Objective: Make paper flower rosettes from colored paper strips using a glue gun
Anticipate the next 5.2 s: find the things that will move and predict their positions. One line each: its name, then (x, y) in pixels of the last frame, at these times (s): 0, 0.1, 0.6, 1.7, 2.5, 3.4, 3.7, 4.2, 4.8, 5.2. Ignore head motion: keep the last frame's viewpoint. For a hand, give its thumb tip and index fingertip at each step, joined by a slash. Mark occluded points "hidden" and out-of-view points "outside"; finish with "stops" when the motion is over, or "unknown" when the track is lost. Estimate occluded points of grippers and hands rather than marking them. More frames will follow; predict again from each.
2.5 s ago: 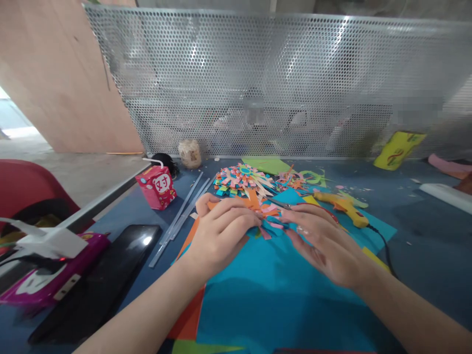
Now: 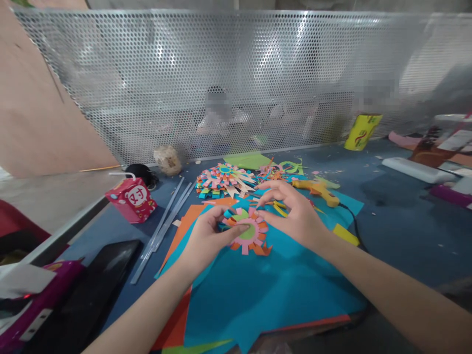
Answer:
pink, orange and blue paper rosette with green center: (247, 231) (247, 232) (246, 230) (245, 229) (231, 213) (237, 221) (238, 220) (240, 220) (244, 226) (243, 226)
left hand: (250, 224)/(240, 220) (250, 226)/(241, 220) (249, 225)/(239, 218) (247, 224)/(237, 217) (236, 217)/(230, 213) (233, 223)/(235, 219) (230, 232)/(240, 227) (235, 235)/(240, 231) (242, 218)/(235, 212) (242, 219)/(236, 215)
right hand: (257, 212)/(260, 195) (257, 211)/(259, 198) (262, 206)/(260, 190) (264, 202)/(260, 189) (267, 210)/(257, 192) (266, 217)/(259, 214) (268, 224)/(260, 225) (267, 225)/(258, 223) (264, 205)/(261, 185) (262, 202)/(260, 189)

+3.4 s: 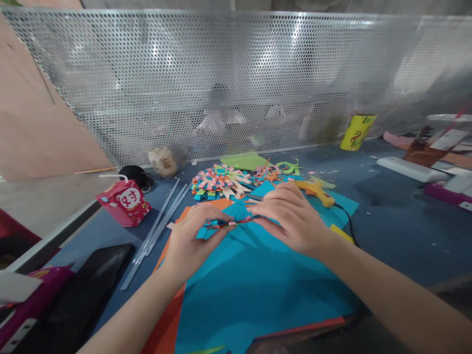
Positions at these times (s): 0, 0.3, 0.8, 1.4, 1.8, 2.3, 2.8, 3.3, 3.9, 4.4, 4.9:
pink, orange and blue paper rosette with green center: (230, 223) (231, 223) (233, 223) (237, 228) (237, 228) (238, 229) (239, 232) (239, 233) (230, 218) (231, 220) (233, 221)
left hand: (226, 226)/(228, 221) (223, 235)/(232, 230) (228, 238)/(232, 234) (236, 220)/(230, 214) (236, 221)/(230, 217) (238, 221)/(231, 218) (239, 223)/(233, 220) (240, 224)/(235, 218) (225, 228)/(230, 224) (223, 235)/(230, 231) (226, 236)/(231, 232)
right hand: (259, 219)/(251, 216) (261, 227)/(252, 228) (260, 227)/(251, 225) (258, 207)/(255, 187) (255, 204)/(254, 190) (255, 203)/(253, 192) (254, 207)/(252, 195) (255, 211)/(252, 195) (258, 213)/(253, 194) (258, 221)/(254, 203) (257, 222)/(253, 206)

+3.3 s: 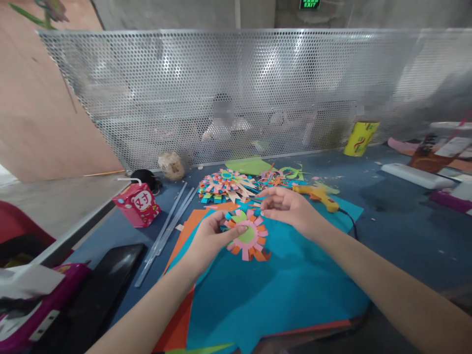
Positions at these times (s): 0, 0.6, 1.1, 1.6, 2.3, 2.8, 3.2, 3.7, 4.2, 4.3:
pink, orange and blue paper rosette with green center: (246, 234) (238, 220) (240, 222) (242, 222) (243, 227) (245, 231) (246, 232) (243, 229) (244, 218) (244, 218)
left hand: (248, 226)/(242, 220) (233, 229)/(239, 226) (232, 235)/(240, 232) (234, 236)/(240, 233) (239, 223)/(234, 217) (244, 227)/(238, 222) (246, 226)/(240, 222) (242, 220)/(235, 216) (233, 213)/(231, 211) (234, 214)/(232, 215)
right hand: (262, 213)/(259, 198) (265, 216)/(260, 197) (266, 223)/(262, 205) (265, 223)/(261, 208) (267, 216)/(261, 206) (262, 214)/(259, 199) (264, 207)/(259, 199) (267, 197)/(263, 195) (255, 217)/(256, 218) (256, 215)/(257, 216)

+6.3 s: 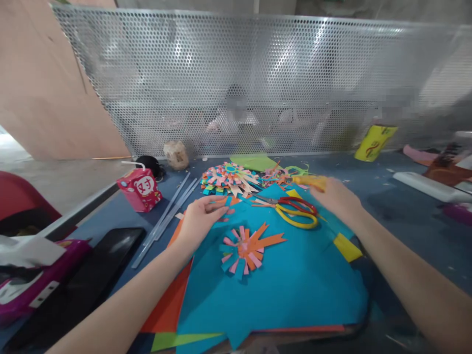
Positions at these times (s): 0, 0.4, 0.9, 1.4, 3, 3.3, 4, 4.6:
yellow hot glue gun: (302, 188) (279, 182) (277, 184) (277, 185) hidden (321, 186) (325, 192) (325, 192)
small blue paper strip: (235, 202) (240, 206) (239, 207) (239, 207) (234, 202) (233, 201) (235, 208) (235, 213)
left hand: (230, 207)/(226, 199) (238, 213)/(234, 207) (238, 213)/(234, 206) (237, 213)/(232, 206) (231, 206)/(226, 199) (230, 206)/(224, 199) (232, 206)/(208, 182) (235, 206)/(202, 179)

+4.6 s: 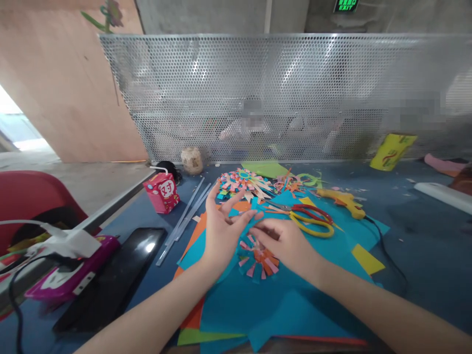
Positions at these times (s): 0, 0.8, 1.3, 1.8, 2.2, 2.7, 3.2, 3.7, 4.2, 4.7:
pink, orange and blue paper rosette with green center: (259, 255) (259, 255) (259, 255) (259, 255) (259, 255) (274, 256) (260, 243) (255, 226) (259, 225) (264, 240)
small blue paper strip: (254, 216) (266, 213) (261, 217) (263, 216) (284, 203) (286, 199) (289, 199) (288, 194) (293, 192) (300, 191)
left hand: (255, 210)/(224, 183) (262, 219)/(235, 203) (256, 215)/(233, 200) (258, 213)/(232, 196) (230, 235)/(251, 222) (254, 245)/(264, 246) (256, 221)/(256, 228) (239, 211)/(243, 214) (261, 226)/(253, 219) (263, 243)/(260, 219)
right hand: (249, 231)/(256, 245) (269, 216)/(274, 230) (258, 223)/(262, 237) (265, 215)/(265, 221) (284, 201)/(285, 208) (289, 197)/(290, 202) (291, 197)/(292, 201) (295, 194)/(296, 200) (301, 191)/(302, 199) (309, 192)/(311, 199)

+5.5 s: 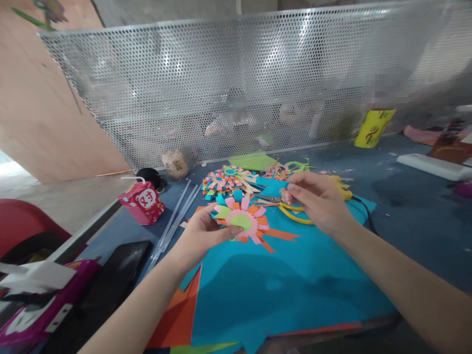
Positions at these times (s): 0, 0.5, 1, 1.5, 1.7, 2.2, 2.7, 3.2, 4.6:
pink, orange and blue paper rosette with green center: (240, 222) (243, 217) (247, 225) (247, 226) (245, 224) (250, 229) (250, 229) (251, 228) (253, 225)
small blue paper strip: (279, 187) (283, 187) (297, 215) (288, 226) (284, 231) (271, 235) (268, 236) (266, 234) hidden
left hand: (244, 229)/(235, 218) (242, 223)/(239, 219) (234, 238)/(244, 226) (237, 240)/(247, 227) (237, 240)/(247, 227) (238, 242)/(247, 229) (238, 244)/(250, 229) (238, 240)/(250, 228) (255, 231)/(245, 232)
right hand: (288, 186)/(288, 188) (294, 188)/(292, 191) (315, 219)/(309, 228) unknown

